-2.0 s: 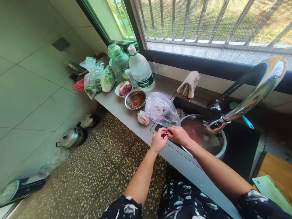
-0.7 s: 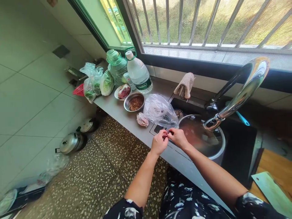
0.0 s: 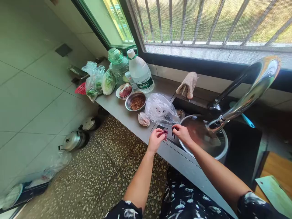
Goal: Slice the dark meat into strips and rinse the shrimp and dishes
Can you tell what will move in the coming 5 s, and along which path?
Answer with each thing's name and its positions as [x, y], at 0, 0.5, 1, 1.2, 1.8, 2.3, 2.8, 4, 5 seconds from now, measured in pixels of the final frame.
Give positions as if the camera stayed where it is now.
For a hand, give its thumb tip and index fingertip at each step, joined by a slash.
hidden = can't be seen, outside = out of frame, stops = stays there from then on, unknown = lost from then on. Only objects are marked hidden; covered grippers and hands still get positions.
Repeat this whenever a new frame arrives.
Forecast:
small piece of dark meat: [162, 133] [166, 140] [174, 140] [188, 141] [240, 159] outside outside outside outside
left hand: [165, 135]/[162, 131] [169, 140]/[167, 139] [181, 142]/[177, 140] [190, 145]/[187, 141] [245, 163]/[238, 157] outside outside outside outside
right hand: [174, 129]/[172, 129] [160, 111]/[160, 111] [167, 122]/[167, 122] [209, 145]/[206, 146] [246, 171]/[243, 168] outside outside outside outside

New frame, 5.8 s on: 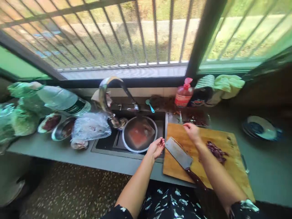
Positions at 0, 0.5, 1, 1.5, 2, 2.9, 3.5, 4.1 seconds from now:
cleaver with dark wooden handle: [183, 158] [183, 158] [183, 158] [183, 158] [183, 158] [183, 158] [178, 155] [194, 154]
small piece of dark meat: [186, 125] [183, 122] [180, 118] [150, 132] [146, 139] [147, 136] [158, 138] [173, 142]
left hand: [162, 139]/[162, 138] [84, 127]/[85, 126] [107, 131]/[108, 130] [153, 135]/[153, 130] [147, 140]/[146, 136] [150, 137]/[149, 134] [162, 139]/[159, 136] [177, 145]/[176, 141]

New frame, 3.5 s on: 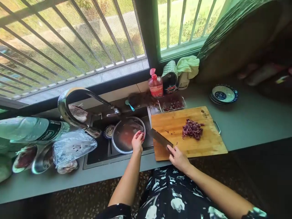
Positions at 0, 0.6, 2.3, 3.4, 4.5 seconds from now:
cleaver with dark wooden handle: [164, 141] [177, 135] hidden [175, 133] [178, 134]
small piece of dark meat: [140, 134] [155, 132] [165, 136] [165, 134] [173, 136]
left hand: [143, 134]/[141, 131] [158, 133]/[158, 130] [63, 155]/[65, 151] [168, 136]/[167, 134] [175, 135]/[176, 134]
right hand: [172, 155]/[168, 146] [182, 150]/[181, 142] unknown

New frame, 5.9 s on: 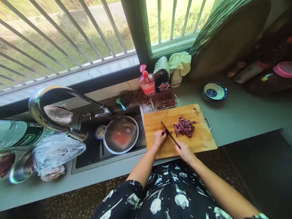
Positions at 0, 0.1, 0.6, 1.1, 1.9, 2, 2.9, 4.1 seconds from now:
cleaver with dark wooden handle: [170, 134] [171, 137] [177, 130] [179, 131] [178, 131] [178, 131] [179, 130] [173, 129]
small piece of dark meat: [164, 132] [163, 133] [163, 133] [170, 131] [172, 129] [172, 129] [164, 128] hidden
left hand: [165, 133]/[166, 133] [164, 134]/[165, 133] [165, 134]/[165, 134] [170, 133]/[170, 131] [174, 130]/[173, 131] [173, 130]/[172, 131] [166, 129]/[167, 127] [29, 161]/[28, 159]
right hand: [176, 146]/[173, 140] [177, 147]/[173, 141] [182, 143]/[180, 139] [183, 145]/[181, 140] [183, 143]/[181, 137] [183, 142]/[181, 137] [184, 142]/[181, 137] [173, 141]/[177, 137]

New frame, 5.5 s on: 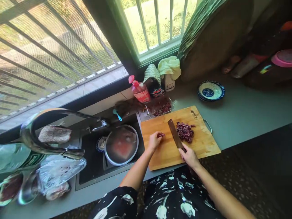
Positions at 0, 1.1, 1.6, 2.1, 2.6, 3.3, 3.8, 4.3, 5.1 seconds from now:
cleaver with dark wooden handle: [176, 136] [164, 140] [167, 142] [164, 138] [164, 138] [165, 138] [164, 138] [168, 137] [170, 139]
left hand: [162, 136]/[162, 134] [160, 139]/[162, 138] [160, 139]/[161, 138] [161, 140]/[162, 137] [160, 140]/[161, 139] [159, 139]/[159, 141] [159, 138]/[159, 139] [158, 139]/[158, 137] [154, 144]/[155, 141]
right hand: [179, 149]/[178, 143] [171, 154]/[169, 147] [172, 154]/[169, 150] [170, 150]/[169, 150] [171, 149]/[170, 151] [171, 149]/[171, 151] [171, 149]/[171, 151] [174, 151]/[173, 151] [173, 152]/[174, 153]

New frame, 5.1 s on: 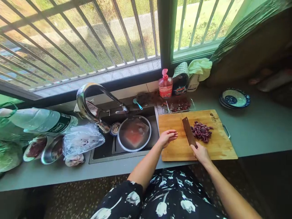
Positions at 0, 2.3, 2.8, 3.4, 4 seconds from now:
cleaver with dark wooden handle: [189, 133] [181, 132] [188, 130] [193, 133] [188, 134]
left hand: [175, 134]/[175, 132] [82, 143]/[78, 141] [173, 112]/[172, 113] [185, 111]/[181, 111] [177, 134]/[176, 131]
right hand: [192, 145]/[192, 147] [182, 143]/[183, 142] [194, 141]/[193, 139] [197, 145]/[193, 142] [192, 146]/[191, 146]

